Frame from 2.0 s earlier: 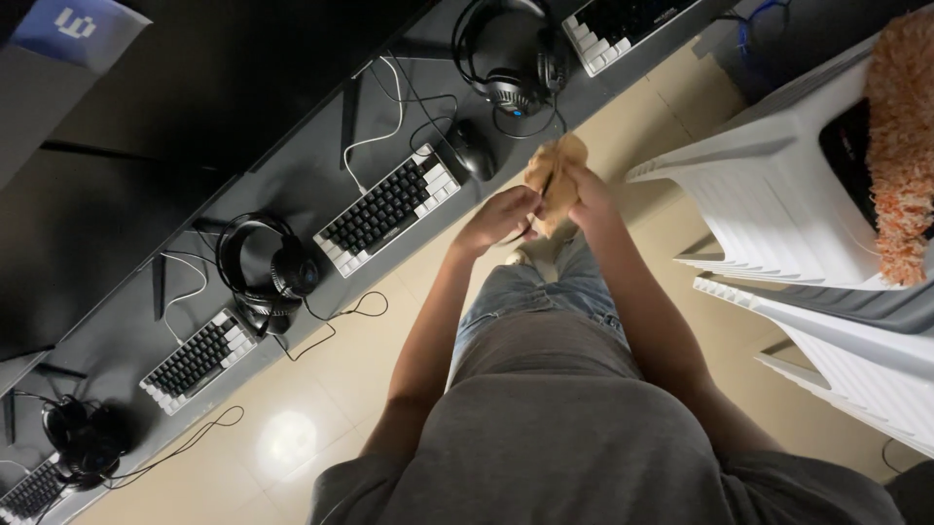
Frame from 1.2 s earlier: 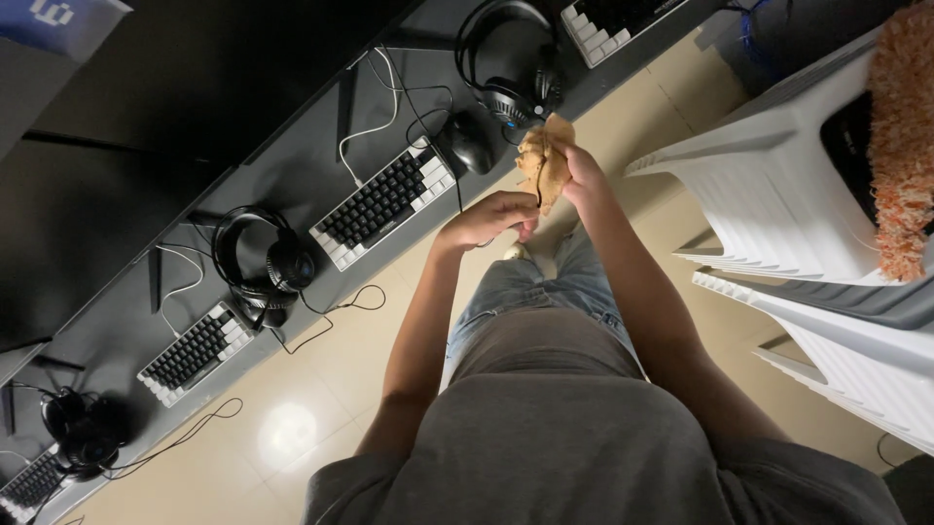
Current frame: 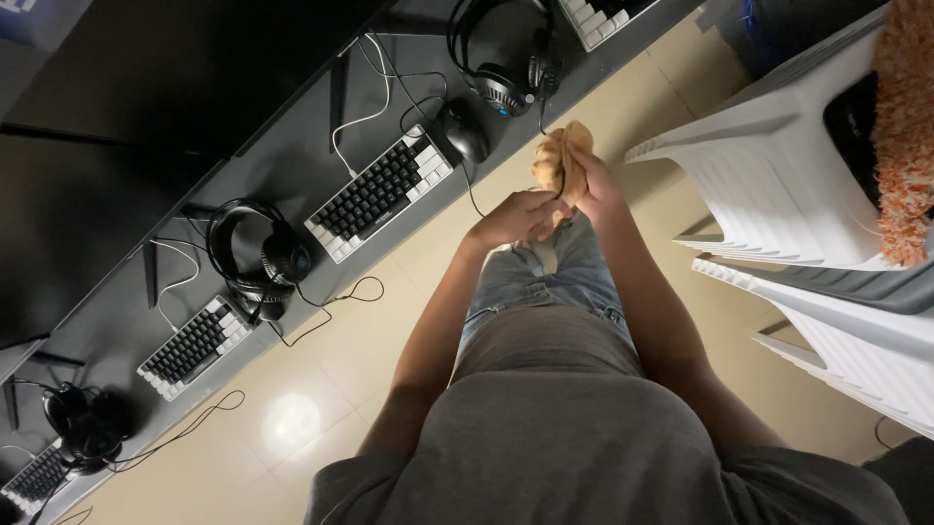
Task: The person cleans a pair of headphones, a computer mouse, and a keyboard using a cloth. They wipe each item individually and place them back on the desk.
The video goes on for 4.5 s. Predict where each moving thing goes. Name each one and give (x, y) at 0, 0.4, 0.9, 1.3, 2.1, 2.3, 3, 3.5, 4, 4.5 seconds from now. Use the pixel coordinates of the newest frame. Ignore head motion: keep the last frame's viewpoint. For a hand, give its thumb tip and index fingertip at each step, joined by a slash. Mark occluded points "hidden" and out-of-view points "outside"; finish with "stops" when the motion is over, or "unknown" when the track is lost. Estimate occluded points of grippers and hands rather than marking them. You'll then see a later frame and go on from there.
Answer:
tan cleaning cloth: (560, 160) (545, 162) (534, 141) (537, 135) (552, 161) (573, 106) (555, 42) (449, 125) (471, 84) (446, 102)
black over-ear headphones: (502, 51) (502, 51) (502, 51) (502, 51) (478, 111) (467, 108) (458, 116) (400, 103) (407, 74) (412, 51)
left hand: (558, 202)/(563, 214) (549, 198)/(547, 220) (532, 198)/(529, 211) (532, 205)/(528, 219) (458, 107)/(460, 93) (444, 108)/(444, 90) (445, 109)/(445, 95) (466, 109)/(443, 84) (444, 121)/(445, 89) (426, 134)/(473, 107)
right hand: (570, 141)/(552, 134) (550, 140)/(534, 138) (538, 124)/(524, 121) (547, 101)/(534, 107) (546, 136)/(534, 132) (578, 82)/(571, 75) (544, 18)/(509, 3) (471, 163)/(444, 108) (474, 147)/(454, 111) (473, 136)/(439, 106)

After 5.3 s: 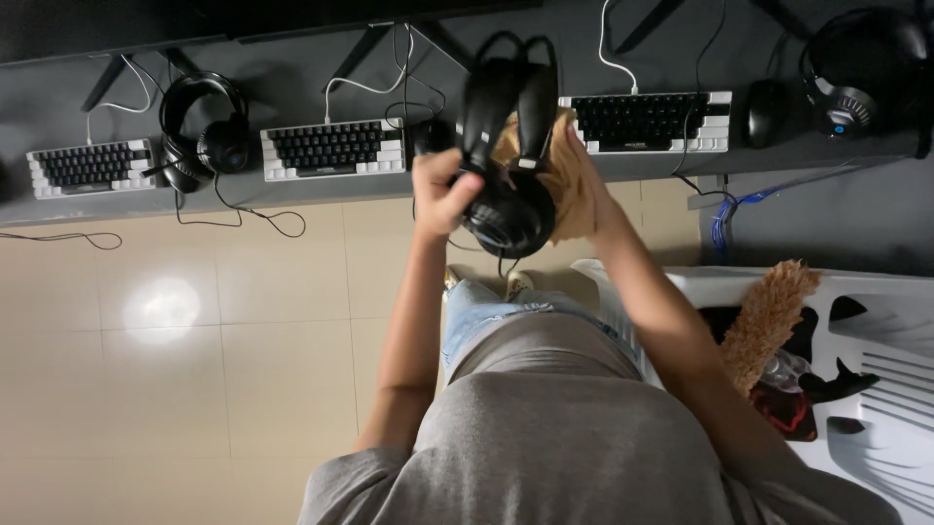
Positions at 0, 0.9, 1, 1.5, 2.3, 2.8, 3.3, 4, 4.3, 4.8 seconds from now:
tan cleaning cloth: (562, 175) (571, 156) (571, 155) (495, 173) (502, 189) (505, 191) (504, 210) (542, 171) (608, 135) (529, 148)
black over-ear headphones: (509, 153) (483, 105) (476, 102) (537, 107) (571, 137) (530, 124) (533, 127) (525, 122) (521, 178) (525, 219)
left hand: (482, 183)/(485, 175) (457, 144)/(448, 125) (453, 142)/(443, 122) (462, 137)/(462, 127) (480, 156)/(475, 135) (446, 147)/(450, 123) (442, 141)/(456, 122) (466, 153)/(473, 144) (519, 178)/(504, 167) (550, 217)/(527, 186)
right hand: (573, 123)/(518, 127) (583, 140)/(571, 123) (577, 151)/(576, 125) (489, 186)/(495, 137) (508, 177)/(513, 146) (509, 209)/(496, 185) (488, 202)/(484, 184) (564, 148)/(563, 128) (670, 107)/(635, 73) (535, 155)/(523, 133)

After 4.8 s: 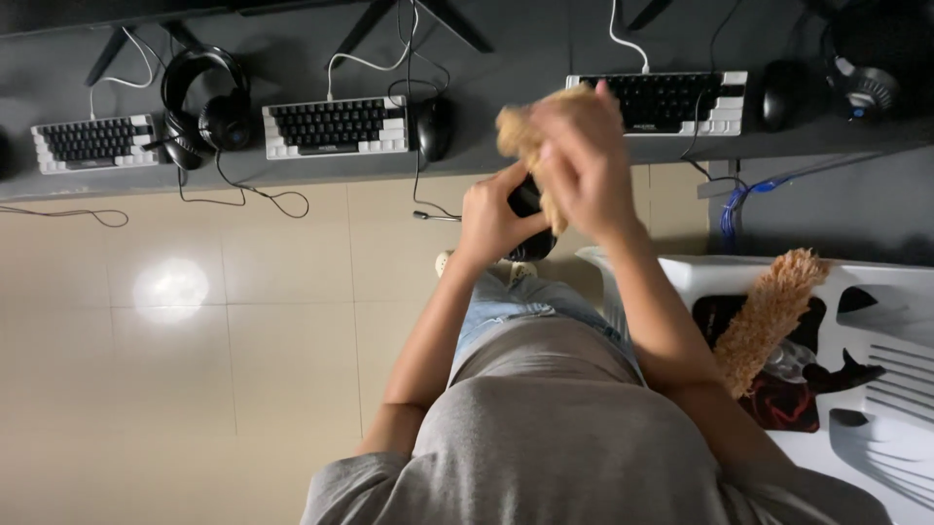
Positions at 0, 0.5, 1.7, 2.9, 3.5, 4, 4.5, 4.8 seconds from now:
tan cleaning cloth: (537, 139) (593, 130) (644, 139) (536, 199) (563, 161) (530, 188) (563, 195) (547, 207)
black over-ear headphones: (528, 211) (525, 174) (518, 158) (532, 189) (519, 220) (527, 181) (521, 199) (520, 194)
left hand: (555, 210)/(532, 177) (529, 211)/(503, 202) (523, 194)/(498, 191) (533, 234)/(517, 184) (537, 228)/(526, 177) (527, 227)/(506, 166) (522, 237)/(511, 207) (526, 247)/(523, 188)
right hand: (543, 146)/(531, 123) (593, 143)/(586, 116) (712, 125)/(621, 96) (532, 262)/(523, 207) (556, 184)/(564, 144) (524, 226)/(536, 178) (555, 206)/(555, 186) (516, 240)/(551, 176)

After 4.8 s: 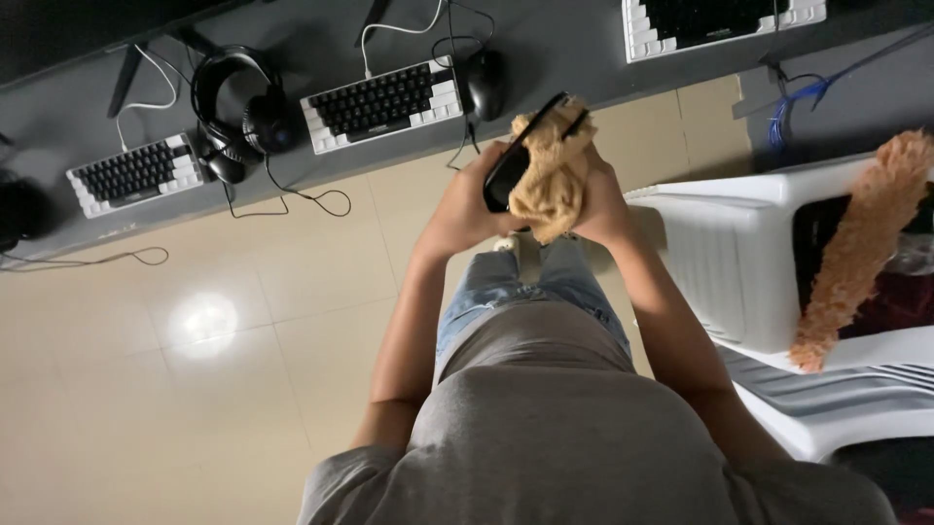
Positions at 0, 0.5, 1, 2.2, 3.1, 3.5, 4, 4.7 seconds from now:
tan cleaning cloth: (552, 172) (602, 186) (700, 167) (657, 166) (640, 84) (683, 55) (614, 155) (569, 199)
black over-ear headphones: (518, 163) (545, 177) (589, 180) (592, 144) (652, 17) (587, 32) (551, 48) (566, 51)
left hand: (534, 217)/(521, 157) (532, 222)/(516, 173) (509, 244)/(513, 199) (504, 98)/(506, 83) (601, 113)/(563, 64) (521, 78)/(532, 84) (509, 84)/(504, 98) (524, 184)/(529, 169)
right hand: (525, 212)/(550, 138) (575, 188)/(575, 160) (785, 230)/(748, 128) (632, 167)/(640, 102) (630, 96)/(633, 69) (674, 60)/(687, 29) (610, 153)/(606, 151) (551, 168)/(549, 162)

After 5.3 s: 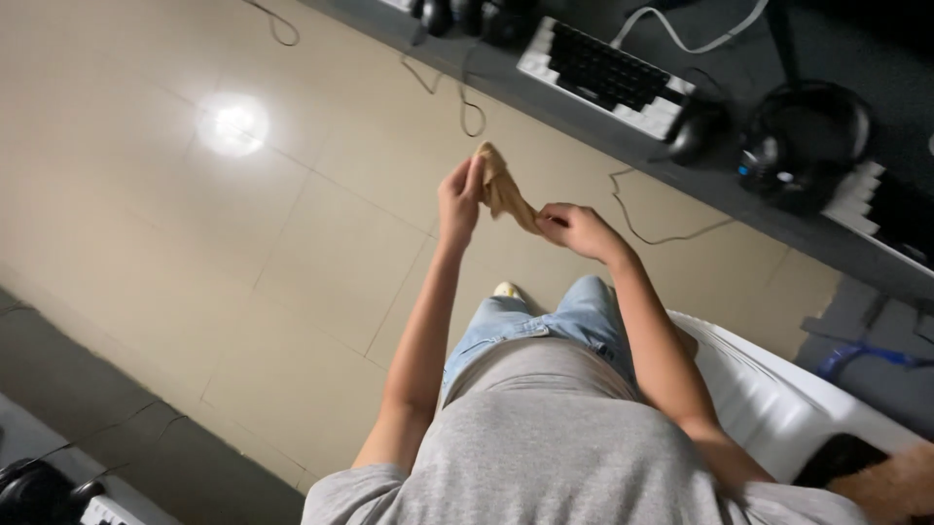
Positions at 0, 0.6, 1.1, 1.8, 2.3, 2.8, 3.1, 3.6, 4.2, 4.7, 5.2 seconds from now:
tan cleaning cloth: (505, 190) (496, 169) (506, 113) (603, 53) (625, 5) outside outside outside outside outside outside
left hand: (476, 159)/(488, 162) (494, 171)/(494, 175) (450, 72)/(465, 82) outside outside outside outside outside outside outside outside
right hand: (540, 222)/(539, 222) (515, 158)/(487, 160) (520, 93)/(483, 92) (608, 60)/(606, 49) (641, 4)/(628, 2) outside outside outside outside outside outside

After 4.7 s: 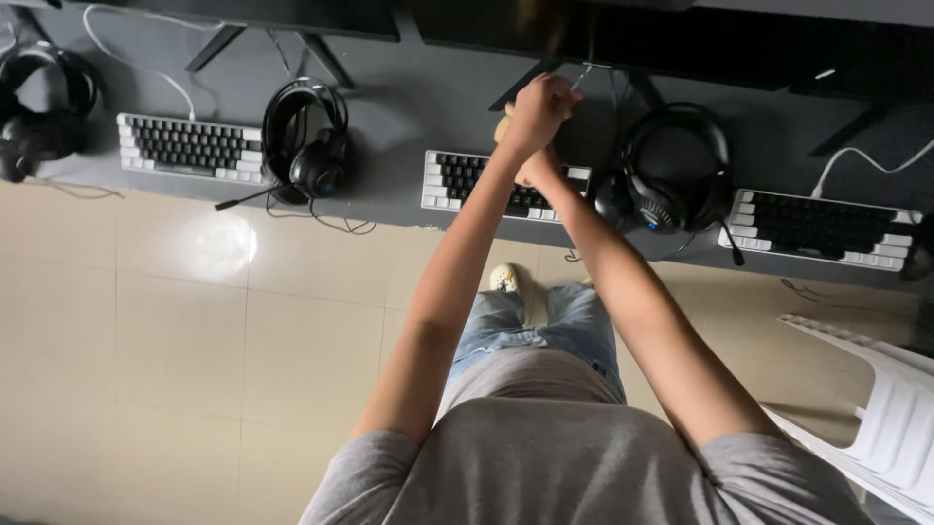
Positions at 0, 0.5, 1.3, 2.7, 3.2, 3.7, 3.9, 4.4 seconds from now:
tan cleaning cloth: (511, 139) (526, 138) (523, 148) (491, 198) (495, 223) (464, 201) (474, 196) (450, 202)
black and white keyboard: (505, 187) (505, 187) (493, 184) (438, 247) (440, 243) (417, 227) (405, 228) (397, 221)
left hand: (566, 94)/(567, 91) (527, 90)/(530, 81) (453, 185)/(428, 138) (430, 225)/(455, 181) (432, 200)/(445, 182) (415, 203)/(427, 185) (421, 206)/(402, 179) (430, 218)/(384, 183)
right hand: (511, 126)/(519, 112) (515, 133)/(515, 129) (522, 143)/(523, 140) (458, 228)/(471, 196) (455, 234)/(471, 196) (436, 230)/(436, 200) (452, 215)/(457, 181) (442, 241)/(438, 216)

